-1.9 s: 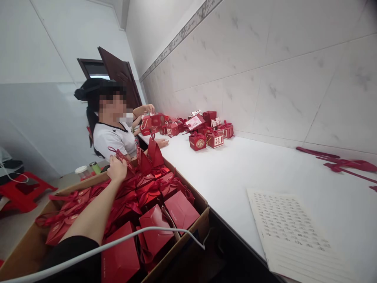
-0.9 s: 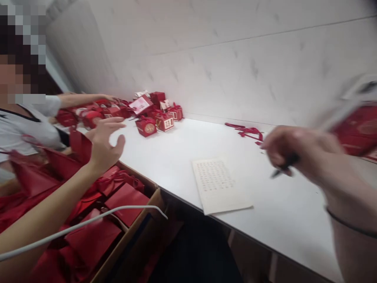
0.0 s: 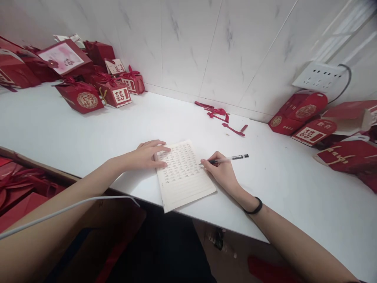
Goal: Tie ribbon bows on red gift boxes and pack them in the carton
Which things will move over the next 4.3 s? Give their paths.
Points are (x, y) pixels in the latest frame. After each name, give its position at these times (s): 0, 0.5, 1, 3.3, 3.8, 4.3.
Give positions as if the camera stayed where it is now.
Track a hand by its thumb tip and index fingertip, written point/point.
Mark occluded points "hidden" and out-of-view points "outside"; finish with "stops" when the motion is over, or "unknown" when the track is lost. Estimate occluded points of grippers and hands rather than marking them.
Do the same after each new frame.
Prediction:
red gift box with round gold emblem: (81, 97) (81, 97) (81, 97) (78, 100) (84, 101) (90, 112)
left hand: (166, 164)/(169, 151) (166, 168)/(169, 151) (166, 168)/(169, 151) (77, 99)/(45, 93) (84, 100)/(65, 95) (88, 111)/(72, 108)
right hand: (202, 160)/(210, 165) (207, 166)/(216, 170) (208, 164)/(217, 169) unknown

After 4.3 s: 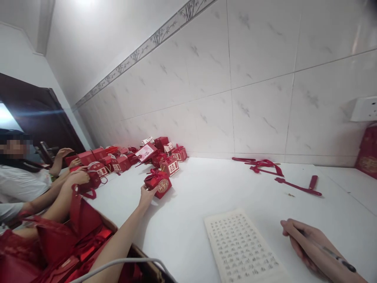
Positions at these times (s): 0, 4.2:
red gift box with round gold emblem: (158, 184) outside
left hand: (158, 184)/(150, 183) outside

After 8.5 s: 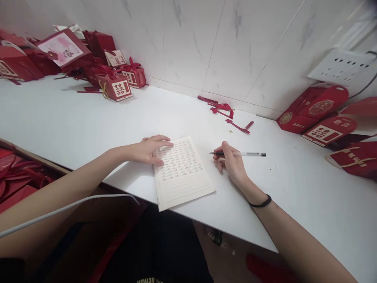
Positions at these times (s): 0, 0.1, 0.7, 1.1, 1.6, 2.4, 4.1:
black and clear pen: (238, 154) (238, 153) (204, 176) (203, 177) (204, 178) (228, 163) hidden
left hand: (162, 137)/(167, 134) (164, 142)/(169, 138) (174, 167)/(177, 147) (173, 167)/(178, 147) (174, 167)/(178, 147) (173, 169)/(177, 148) (124, 101)/(104, 88)
right hand: (223, 139)/(216, 153) (219, 141)/(213, 155) (181, 175)/(192, 184) (181, 176)/(192, 185) (182, 176)/(194, 184) (206, 151)/(210, 164) unknown

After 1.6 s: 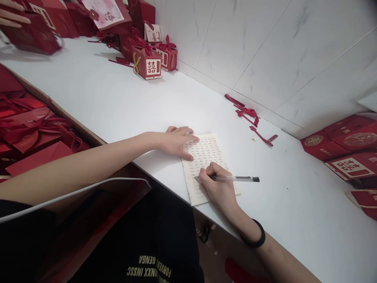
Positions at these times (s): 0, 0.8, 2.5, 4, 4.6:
black and clear pen: (227, 178) (255, 170) hidden (235, 183) (234, 185)
red double-happiness gift box with bow and gold cord: (148, 64) (148, 64) (152, 68) (205, 145) (205, 149)
left hand: (193, 159)/(198, 140) (192, 160)/(197, 141) (153, 79)/(137, 61) (182, 160)/(201, 117) (185, 166)/(200, 124)
right hand: (202, 170)/(213, 181) (234, 152)/(232, 165) unknown

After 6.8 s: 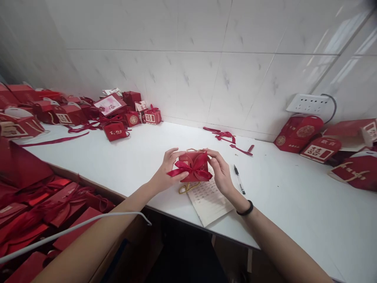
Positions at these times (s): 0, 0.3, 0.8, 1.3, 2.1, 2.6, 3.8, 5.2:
red double-happiness gift box with bow and gold cord: (193, 167) (190, 167) (188, 170) (186, 169) (184, 166) (183, 164) (183, 163) (190, 167)
left hand: (186, 173)/(186, 153) (184, 172)/(188, 155) (188, 173)/(189, 172) (184, 165)/(183, 166) (182, 161)/(181, 162) (181, 160)/(181, 161) (182, 160)/(181, 161) (183, 170)/(191, 162)
right hand: (209, 158)/(204, 157) (202, 162)/(204, 169) (200, 163)/(203, 172) (197, 166)/(201, 175) (197, 165)/(199, 173) (195, 171)/(199, 178) (195, 185)/(196, 191) (188, 179)/(186, 182)

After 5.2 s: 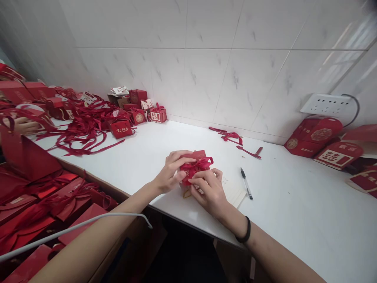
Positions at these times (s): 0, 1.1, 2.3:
left hand: (188, 170)/(196, 162) (191, 169)/(192, 168) (182, 163)/(179, 164)
right hand: (192, 179)/(190, 182) (201, 168)/(202, 167) (207, 161)/(209, 169)

